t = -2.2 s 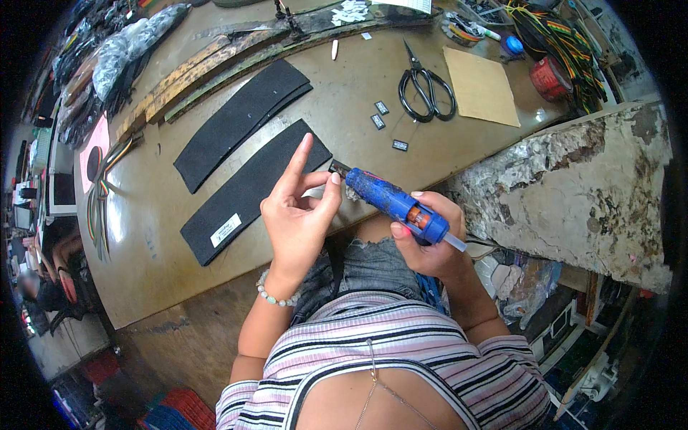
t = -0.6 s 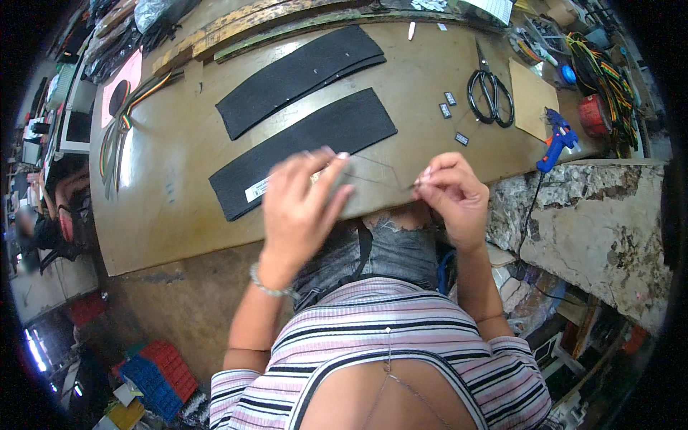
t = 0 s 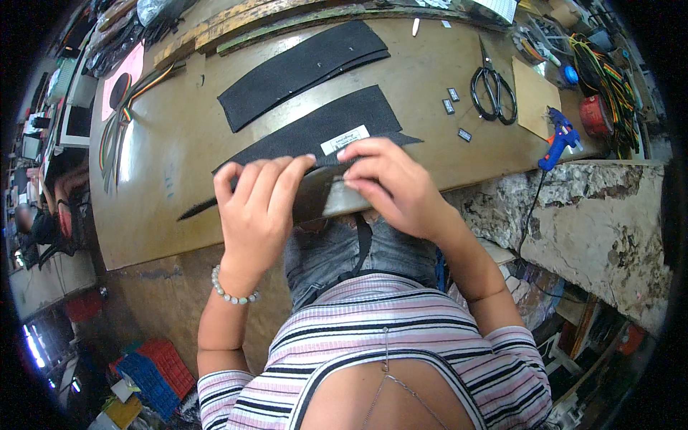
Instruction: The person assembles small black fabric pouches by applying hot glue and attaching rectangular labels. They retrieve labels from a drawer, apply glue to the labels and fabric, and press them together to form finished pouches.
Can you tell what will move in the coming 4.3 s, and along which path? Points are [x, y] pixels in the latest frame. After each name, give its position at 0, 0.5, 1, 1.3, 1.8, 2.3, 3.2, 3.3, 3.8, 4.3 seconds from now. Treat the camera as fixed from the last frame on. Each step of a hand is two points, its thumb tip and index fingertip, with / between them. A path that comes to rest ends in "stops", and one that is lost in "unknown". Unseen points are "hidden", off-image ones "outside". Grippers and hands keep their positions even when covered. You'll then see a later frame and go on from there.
blue hot glue gun: [561, 134] [561, 134] [561, 134] [561, 134] [561, 134] [561, 134] [558, 122] [555, 119] [551, 112] [556, 130]
black fabric strip with white sticker: [312, 168] [331, 174] [337, 168] [350, 178] [347, 182] [196, 168] [179, 183] stops
small black rectangular label: [338, 177] [344, 198] [347, 191] [350, 189] [352, 180] [282, 170] [173, 159] stops
small black rectangular label: [464, 134] [464, 134] [464, 134] [464, 134] [464, 134] [455, 143] [375, 161] [372, 168] [378, 191] [377, 161]
left hand: [288, 176]/[302, 162] [325, 200]/[322, 183] [336, 193]/[329, 178] [334, 193]/[330, 186] [342, 183]/[340, 175] [180, 143]/[176, 130] [364, 167]/[368, 161] [361, 173]/[367, 167] [369, 194]/[366, 187] [365, 167]/[369, 161]
right hand: [352, 186]/[351, 175] [359, 203]/[353, 192] [361, 192]/[358, 182] [360, 192]/[369, 178] [364, 186]/[365, 152] [450, 162]/[463, 136] [549, 120]/[568, 133] [550, 120]/[561, 133] [546, 121]/[554, 128] [541, 142]/[563, 124]

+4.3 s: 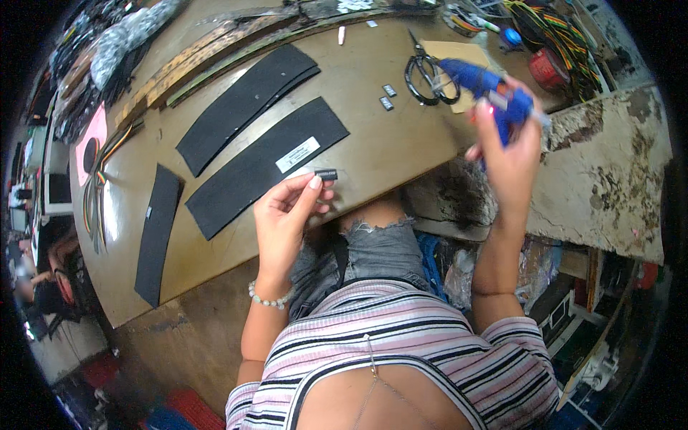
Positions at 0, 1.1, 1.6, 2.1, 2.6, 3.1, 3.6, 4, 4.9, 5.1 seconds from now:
black fabric strip with white sticker: [265, 164] [265, 164] [265, 164] [267, 163] [286, 193] [264, 215] [265, 219] [265, 221] [158, 235] [154, 238]
small black rectangular label: [326, 174] [322, 167] [318, 208] [297, 208] [263, 230] [273, 237] [274, 234] [268, 224] hidden hidden
left hand: [315, 182]/[319, 175] [309, 177]/[315, 175] [300, 210]/[306, 219] [236, 217]/[230, 195] [249, 241]/[249, 221] [269, 246]/[255, 232] [271, 244]/[263, 235] [265, 236]/[257, 231] [155, 248]/[131, 231] [170, 257]/[139, 236]
right hand: [482, 111]/[504, 85] [486, 80]/[502, 83] [347, 218]/[336, 214] [313, 208]/[309, 203] [283, 231]/[277, 223] [287, 236]/[281, 229] [291, 230]/[285, 224] [283, 220]/[284, 204] [314, 196]/[306, 168] [561, 366]/[536, 382]

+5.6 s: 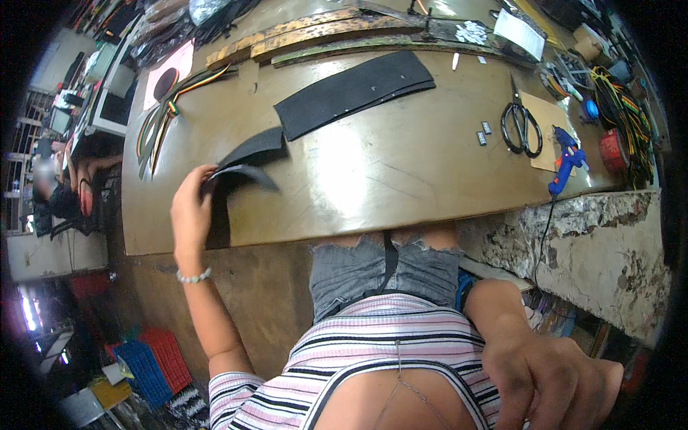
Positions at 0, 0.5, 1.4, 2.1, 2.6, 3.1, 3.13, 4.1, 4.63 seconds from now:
black fabric strip with white sticker: [228, 172] [195, 167] [208, 161] stops
black fabric strip with white sticker: [217, 175] [181, 169] [183, 180] stops
small black rectangular label: [482, 139] [482, 139] [449, 207] [442, 188] [447, 195] [457, 215] [462, 216] [448, 220] [436, 226]
left hand: [209, 184]/[209, 168] [180, 165]/[164, 146] [433, 228]/[446, 197] [434, 194]/[435, 182] [435, 201]/[443, 184] [440, 222]/[450, 207] [440, 223]/[450, 208] [431, 228]/[435, 181] [418, 235]/[422, 189]

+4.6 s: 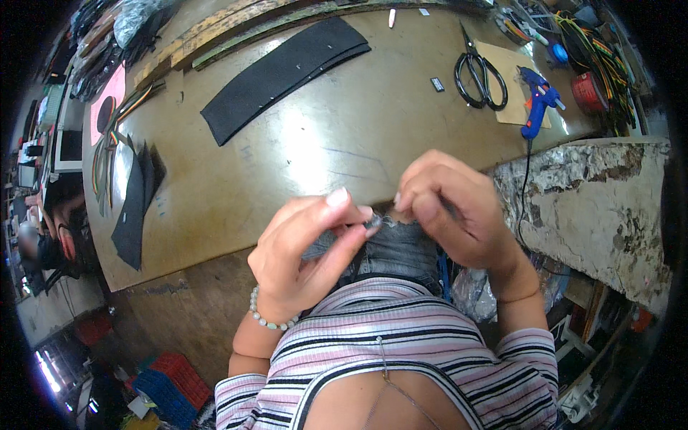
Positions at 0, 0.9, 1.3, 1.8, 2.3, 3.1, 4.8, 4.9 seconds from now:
small black rectangular label: [373, 221] [300, 182] [337, 183] [403, 185] [390, 190] [383, 191] [395, 179] [396, 178]
left hand: [362, 228]/[340, 184] [297, 192]/[284, 170] [312, 190]/[312, 179] [384, 206]/[385, 172] [377, 202]/[379, 182] [368, 202]/[368, 184] [380, 177]/[384, 174] [384, 178]/[390, 175]
right hand: [406, 218]/[401, 199] [430, 139]/[442, 136] [408, 164]/[417, 164] [412, 170]/[399, 169] [397, 182]/[384, 172] [390, 191]/[379, 182] [400, 181]/[395, 174] [406, 178]/[402, 173]

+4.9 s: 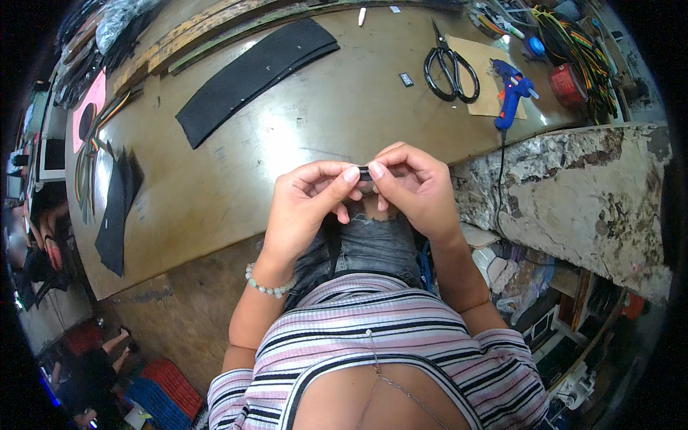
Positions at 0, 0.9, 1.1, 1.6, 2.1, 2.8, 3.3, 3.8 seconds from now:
blue hot glue gun: [514, 88] [419, 188] [401, 190] [402, 188] [517, 94] stops
black fabric strip: [253, 77] [253, 77] [253, 77] [253, 77] [253, 77] [253, 77] [252, 73] [266, 172]
small black rectangular label: [363, 173] [319, 141] [322, 143] [337, 140] [333, 148] [305, 162] [292, 166] [264, 202]
left hand: [351, 173]/[357, 170] [312, 150]/[317, 143] [314, 152]/[317, 144] [325, 154]/[325, 143] [313, 157]/[323, 150] [285, 160]/[282, 147] [219, 111]/[220, 99] [241, 203]/[251, 187]
right hand: [373, 172]/[370, 167] [405, 223]/[453, 181] [387, 229]/[429, 187] [389, 221]/[428, 180] [518, 84]/[522, 93] [369, 170]/[359, 156] [329, 164]/[328, 157] [294, 201]/[289, 193]

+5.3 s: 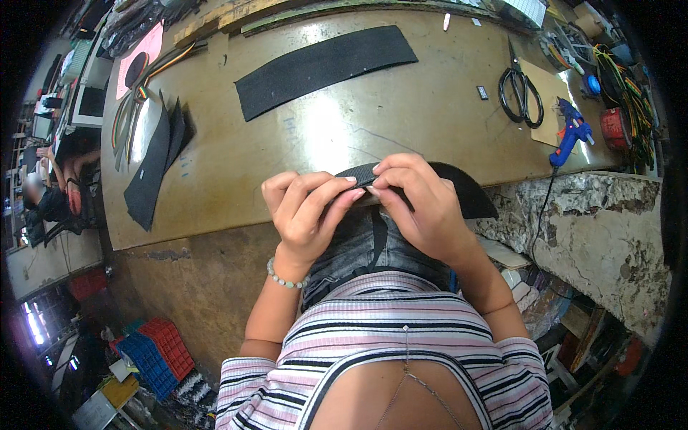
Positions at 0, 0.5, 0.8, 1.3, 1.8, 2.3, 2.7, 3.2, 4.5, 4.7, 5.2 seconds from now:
blue hot glue gun: [573, 128] [573, 128] [573, 128] [573, 128] [573, 128] [573, 128] [573, 128] [575, 123] [537, 152] [579, 135] [590, 135]
black fabric strip: [363, 174] [369, 176] [369, 173] [378, 169] [213, 176] [194, 156] stops
small black rectangular label: [363, 185] [366, 175] [367, 172] [378, 169] [259, 167] [173, 172] stops
small black rectangular label: [483, 92] [483, 92] [483, 92] [483, 92] [483, 92] [460, 116] [433, 150] [408, 132] [431, 138] [444, 158] [460, 194]
left hand: [357, 193]/[348, 181] [357, 188]/[349, 178] [353, 185]/[349, 174] [363, 177]/[355, 169] [181, 180]/[180, 187] [413, 149]/[412, 126] [425, 157]/[422, 154] [393, 138]/[396, 129] [412, 146]/[412, 135] [416, 160]/[427, 158] [430, 186]/[445, 207]
right hand: [378, 194]/[384, 181] [376, 182]/[392, 166] [374, 177]/[391, 164] [394, 174]/[393, 139] [484, 111]/[490, 105] [462, 121]/[461, 123] [437, 157]/[432, 157] [560, 117]/[582, 124] [516, 159]/[542, 155] [570, 127]/[574, 141] [466, 192]/[455, 173]

